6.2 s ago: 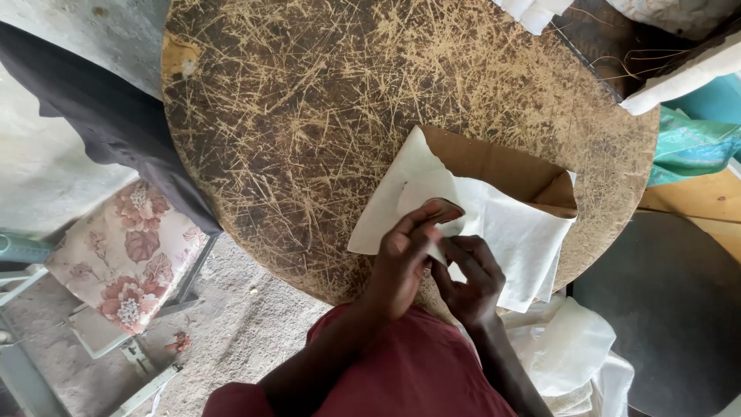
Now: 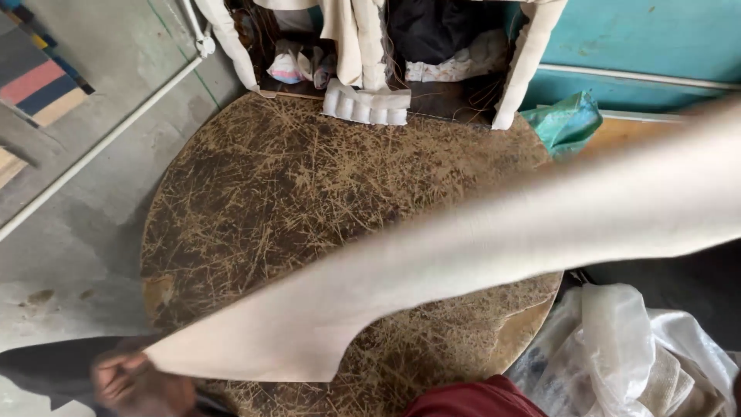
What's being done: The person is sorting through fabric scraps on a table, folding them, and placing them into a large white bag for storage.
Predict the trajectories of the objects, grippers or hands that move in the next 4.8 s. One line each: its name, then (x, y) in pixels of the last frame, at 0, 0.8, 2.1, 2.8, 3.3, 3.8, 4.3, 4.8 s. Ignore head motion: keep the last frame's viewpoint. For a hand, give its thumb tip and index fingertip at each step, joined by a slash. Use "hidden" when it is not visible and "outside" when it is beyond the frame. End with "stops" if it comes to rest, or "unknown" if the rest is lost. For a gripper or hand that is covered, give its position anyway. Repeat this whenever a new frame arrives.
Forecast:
white fabric piece with brown backing: (452, 255) (459, 302) (422, 292) (356, 308) (358, 310) (358, 318) (349, 319) (344, 311)
left hand: (159, 348)/(140, 361) (187, 308)/(179, 306) (296, 307)/(270, 293) (308, 293)/(339, 284) (322, 309)/(316, 304) (289, 318)/(282, 315) (286, 334)/(271, 334) (307, 315)/(292, 307)

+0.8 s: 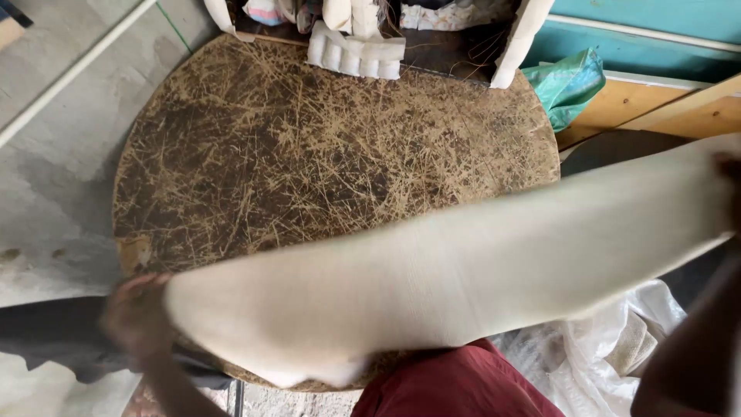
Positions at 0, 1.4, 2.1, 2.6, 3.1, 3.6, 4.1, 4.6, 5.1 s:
white fabric piece with brown backing: (446, 278) (409, 264) (340, 281) (343, 281) (344, 287) (334, 288) stops
left hand: (160, 282)/(150, 281) (279, 277)/(252, 262) (291, 264)/(324, 254) (307, 278)/(300, 273) (273, 287)/(265, 284) (269, 304)/(254, 303) (291, 285)/(275, 277) (356, 274)/(338, 254) (276, 286)/(248, 284)
right hand: (700, 171)/(693, 156) (531, 176)/(532, 183) (317, 263)/(318, 248) (422, 266)/(423, 259) (444, 270)/(445, 264) (432, 263)/(433, 255) (366, 276)/(363, 261) (375, 278)/(369, 252) (387, 245)/(397, 223)

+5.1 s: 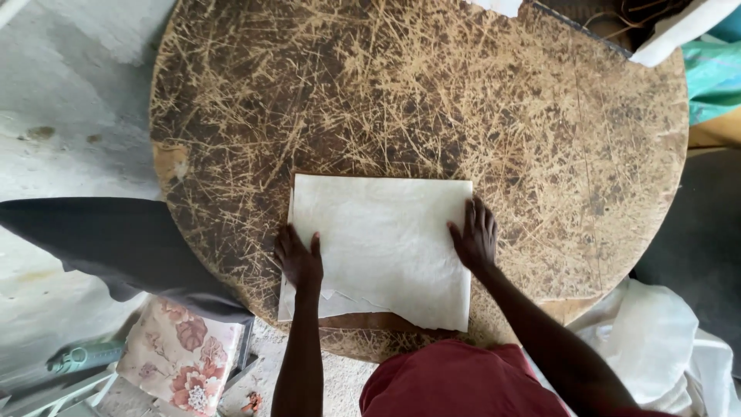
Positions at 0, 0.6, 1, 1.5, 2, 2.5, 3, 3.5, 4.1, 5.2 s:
white fabric piece with brown backing: (377, 249) (415, 253) (423, 249) (419, 251) (418, 252) (418, 252) (424, 259) (427, 254) (425, 251) (420, 253)
left hand: (318, 234)/(290, 224) (415, 270)/(407, 250) (425, 268)/(425, 257) (414, 282)/(415, 270) (406, 280)/(404, 254) (407, 286)/(402, 256) (423, 295)/(413, 267) (423, 284)/(410, 259) (418, 215)/(411, 185) (394, 264)/(375, 253)
right hand: (448, 224)/(466, 201) (456, 261)/(468, 246) (473, 263)/(474, 258) (434, 246)/(447, 240) (423, 249)/(447, 237) (425, 248)/(445, 239) (457, 261)/(481, 230) (457, 259)/(464, 241) (429, 215)/(442, 188) (452, 265)/(478, 252)

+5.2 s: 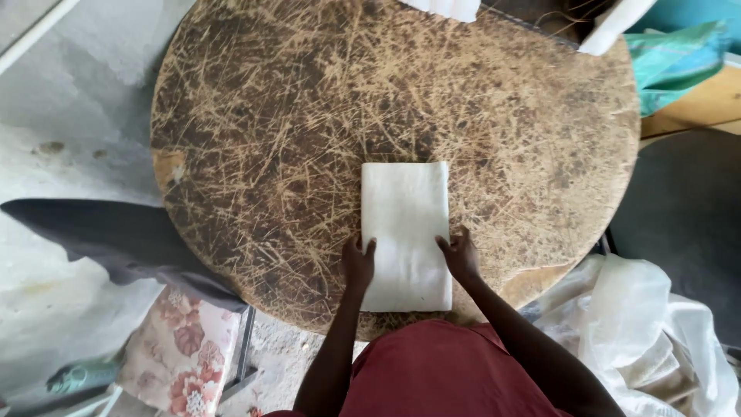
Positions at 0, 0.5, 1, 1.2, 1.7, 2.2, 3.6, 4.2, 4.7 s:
white fabric piece with brown backing: (405, 236) (349, 201) stops
beige woven fabric piece: hidden hidden (679, 355) (690, 359) (727, 374) outside (477, 203) (560, 168) (527, 218)
left hand: (378, 240)/(361, 234) (325, 204)/(300, 203) (394, 262)/(379, 245) (433, 289)/(419, 271) (552, 284)/(539, 261) (521, 277)/(519, 260) (439, 118)/(416, 91) (454, 215)/(446, 190) (447, 245)/(440, 239)
right hand: (432, 239)/(457, 227) (405, 208)/(411, 201) (605, 293)/(606, 281) (684, 371)/(703, 374) (717, 384)/(722, 385) outside (579, 194)/(581, 196) (609, 259)/(604, 245) (600, 275)/(598, 264)

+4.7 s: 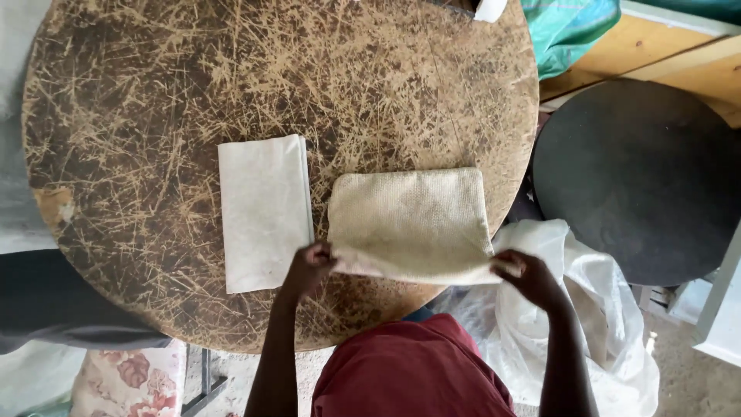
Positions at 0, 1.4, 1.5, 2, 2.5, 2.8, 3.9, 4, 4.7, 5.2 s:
beige woven fabric piece: (411, 226) (406, 206) (411, 208) (417, 206) (292, 206) (268, 213) (258, 206) (255, 209) (263, 212) (263, 212)
long cream fabric strip with brown backing: hidden hidden hidden hidden hidden hidden hidden hidden (592, 319) (602, 336)
left hand: (342, 262)/(338, 255) (392, 198)/(378, 175) (380, 199)/(363, 176) (339, 203)/(323, 197) (243, 288)/(245, 286) (267, 279)/(272, 283) (237, 272)/(212, 272) (242, 277)/(215, 274) (395, 298)/(381, 277) (417, 286)/(407, 271)
right hand: (492, 267)/(492, 255) (417, 193)/(423, 173) (417, 201)/(428, 177) (461, 198)/(482, 202) (298, 126)/(304, 120) (237, 145)/(228, 128) (329, 193)/(341, 169) (392, 212)/(410, 196) (558, 324)/(574, 319) (572, 329)/(568, 324)

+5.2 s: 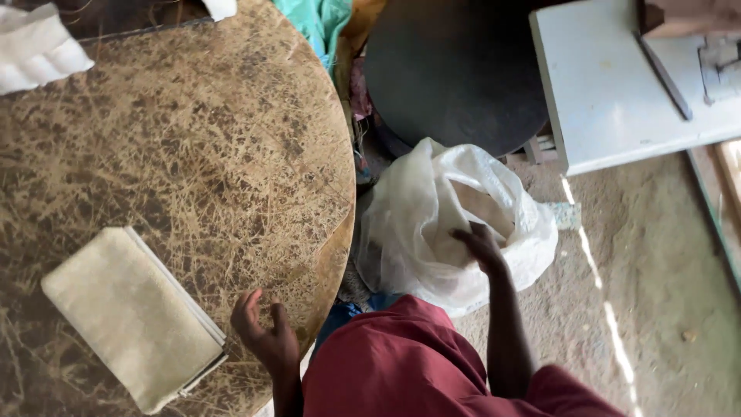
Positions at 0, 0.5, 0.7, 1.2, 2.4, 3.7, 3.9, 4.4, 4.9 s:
long cream fabric strip with brown backing: (475, 222) (315, 177) (263, 246) (279, 233) (179, 334) (191, 286) (179, 294) (170, 304) (165, 304)
left hand: (274, 301)/(260, 292) (251, 293)/(259, 279) (207, 343)/(207, 332) (153, 414)/(156, 401) outside/(29, 412) (42, 378)/(23, 374) (51, 375)/(39, 372) (87, 381)/(76, 378) (122, 338)/(45, 360)
right hand: (450, 233)/(450, 229) (320, 262)/(313, 229) (256, 291)/(251, 280) (279, 228)/(290, 214) (361, 266)/(366, 245) (392, 161)/(395, 157) (345, 163)/(358, 168) (197, 346)/(174, 340) (277, 263)/(287, 246)

